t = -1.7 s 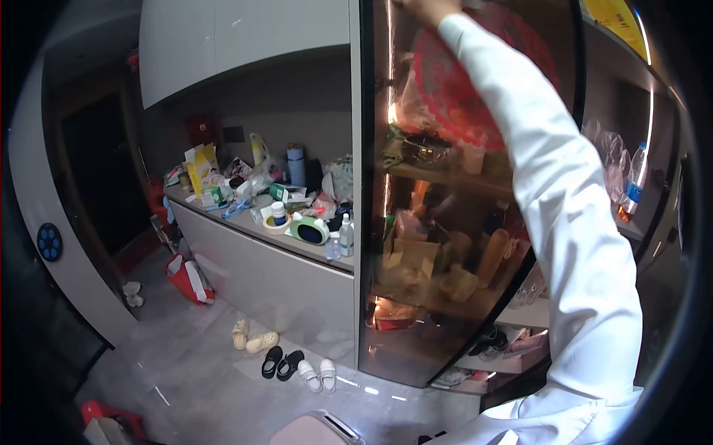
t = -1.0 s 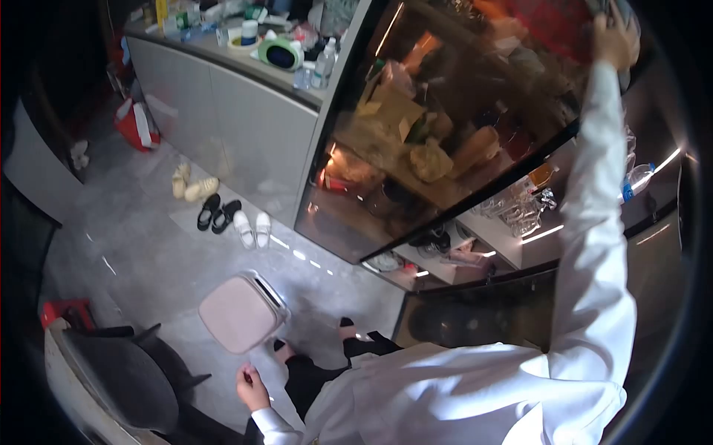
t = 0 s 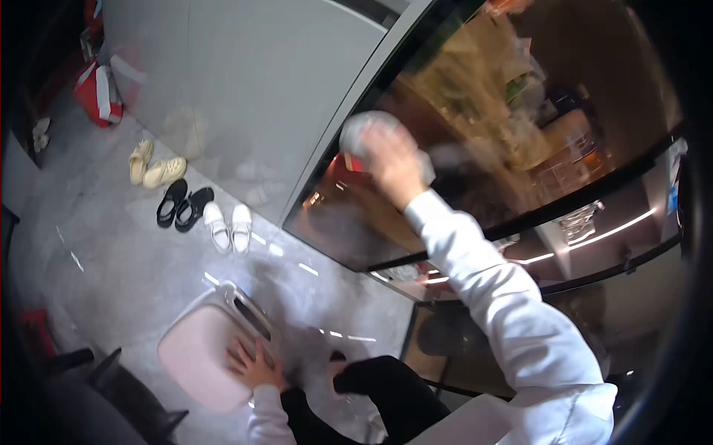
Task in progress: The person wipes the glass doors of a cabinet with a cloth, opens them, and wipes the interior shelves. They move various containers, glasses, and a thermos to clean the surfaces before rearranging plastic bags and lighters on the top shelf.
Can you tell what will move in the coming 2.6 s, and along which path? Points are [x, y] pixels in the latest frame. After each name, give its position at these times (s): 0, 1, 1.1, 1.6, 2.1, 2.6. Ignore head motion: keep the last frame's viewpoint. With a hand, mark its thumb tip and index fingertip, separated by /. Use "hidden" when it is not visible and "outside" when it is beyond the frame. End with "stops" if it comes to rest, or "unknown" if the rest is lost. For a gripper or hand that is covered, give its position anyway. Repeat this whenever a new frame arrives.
light grey cloth: [377, 138] [427, 111] [430, 95] [535, 161] [396, 272] [435, 234]
left hand: [280, 363]/[260, 344] [153, 303]/[143, 296] [152, 303]/[141, 295] [162, 304]/[149, 301] [227, 273]/[221, 264] [277, 286]/[272, 277]
right hand: [377, 164]/[369, 138] [437, 131]/[438, 111] [438, 101]/[447, 83] [525, 187]/[528, 173] [395, 273]/[391, 272] [425, 248]/[431, 236]

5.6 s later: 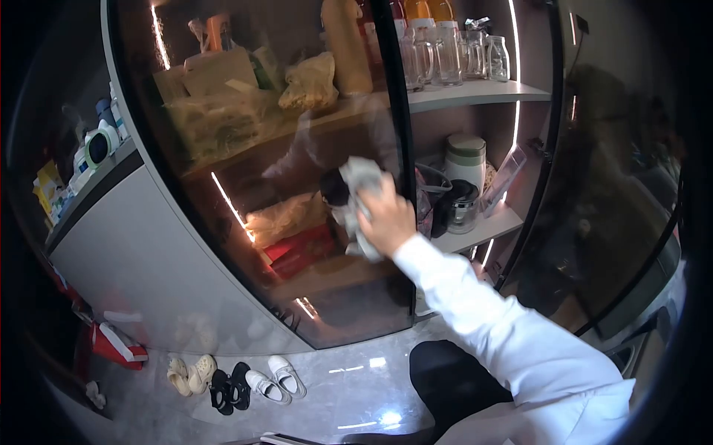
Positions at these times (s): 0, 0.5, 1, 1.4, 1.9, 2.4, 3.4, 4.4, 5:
light grey cloth: hidden hidden [347, 261] [209, 112] [167, 148] [324, 263] [350, 315] [345, 315] [345, 338]

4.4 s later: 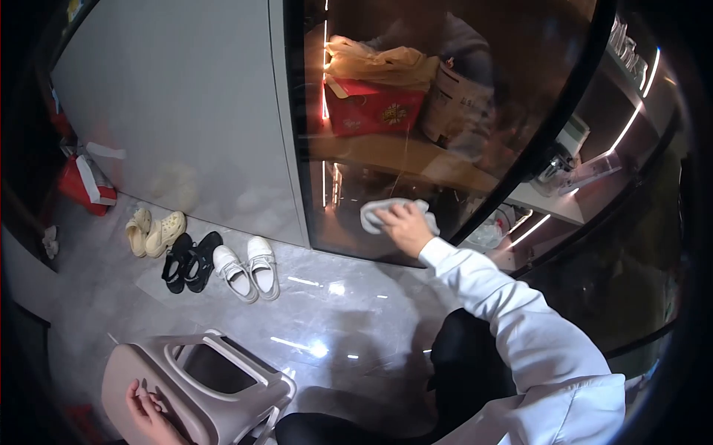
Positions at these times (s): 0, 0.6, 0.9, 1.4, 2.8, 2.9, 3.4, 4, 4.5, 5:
light grey cloth: [392, 216] [389, 243] [390, 212] [394, 199] [443, 255] [483, 205] [320, 199] [340, 230] [318, 195] [305, 154]
left hand: [142, 392]/[137, 381] [375, 223]/[364, 215] [373, 190]/[369, 188] [379, 181]/[375, 177] [440, 307]/[435, 274] [353, 326]/[341, 294] [156, 313]/[153, 311] [159, 315]/[152, 306] stops
right hand: [388, 230]/[381, 220] [454, 245]/[461, 221] [433, 274]/[435, 258] [441, 272]/[443, 257] [454, 240]/[434, 233] [498, 202]/[487, 173] [340, 212]/[332, 201] [351, 242]/[349, 238] [333, 212]/[327, 205] [325, 192]/[318, 182]

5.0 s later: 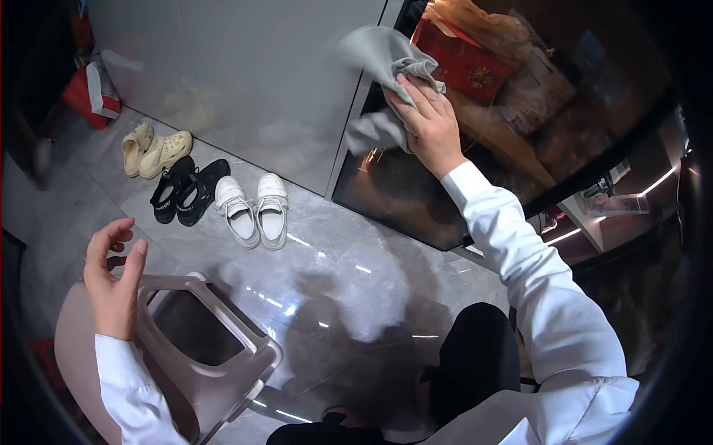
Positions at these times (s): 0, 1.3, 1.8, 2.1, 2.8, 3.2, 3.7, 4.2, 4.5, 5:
light grey cloth: [390, 80] [347, 179] [347, 204] [338, 203] [345, 181] [416, 149] [344, 201] [402, 234] [352, 210] [389, 222]
left hand: [140, 246]/[130, 226] [152, 248]/[145, 239] [148, 245]/[141, 237] [149, 246]/[142, 236] [151, 250]/[142, 238] [152, 249]/[145, 233] [153, 248]/[149, 234] [167, 251]/[163, 232] stops
right hand: [401, 131]/[397, 117] [363, 206]/[357, 197] [353, 215]/[351, 208] [349, 210]/[343, 202] [356, 199]/[352, 188] [437, 166]/[430, 154] [358, 213]/[351, 203] [414, 245]/[410, 238] [376, 226]/[372, 217] [405, 238]/[399, 229]

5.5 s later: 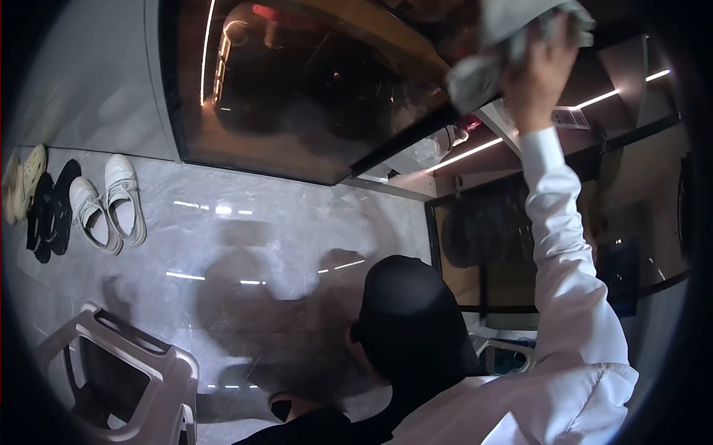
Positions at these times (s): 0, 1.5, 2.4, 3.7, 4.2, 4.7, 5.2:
light grey cloth: [510, 39] [542, 45] [587, 261] [221, 4] [513, 75] outside [251, 31]
tinted glass cabinet door: [323, 67] [323, 67] outside hidden hidden hidden hidden
right hand: [513, 50]/[522, 26] [552, 92]/[563, 73] [584, 282]/[589, 230] outside [504, 80]/[531, 62] outside [210, 12]/outside

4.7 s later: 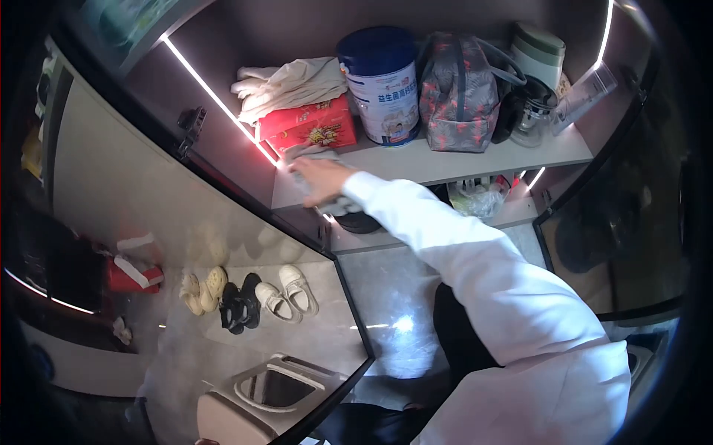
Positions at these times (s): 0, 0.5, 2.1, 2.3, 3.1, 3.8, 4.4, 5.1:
light grey cloth: [317, 178] [315, 234] [547, 299] [556, 314] [542, 311] [398, 134] [391, 171] [498, 256]
tinted glass cabinet door: [156, 278] [152, 298] [168, 208] stops
formula can with blue lid: [381, 87] [381, 87] [381, 87] [381, 87] [383, 86] [295, 226] [291, 268] [382, 93]
left hand: outside outside [407, 203]/[402, 176] [297, 117]/[295, 112] [405, 59]/[359, 29] [307, 240]/[223, 193] [309, 298]/[221, 251] [411, 78]/[365, 34]
right hand: [308, 201]/[292, 168] [294, 240]/[279, 221] [554, 265]/[546, 273] [566, 284]/[558, 293] [550, 284]/[545, 288] [399, 167]/[400, 140] [376, 166]/[382, 151] [508, 245]/[501, 227]

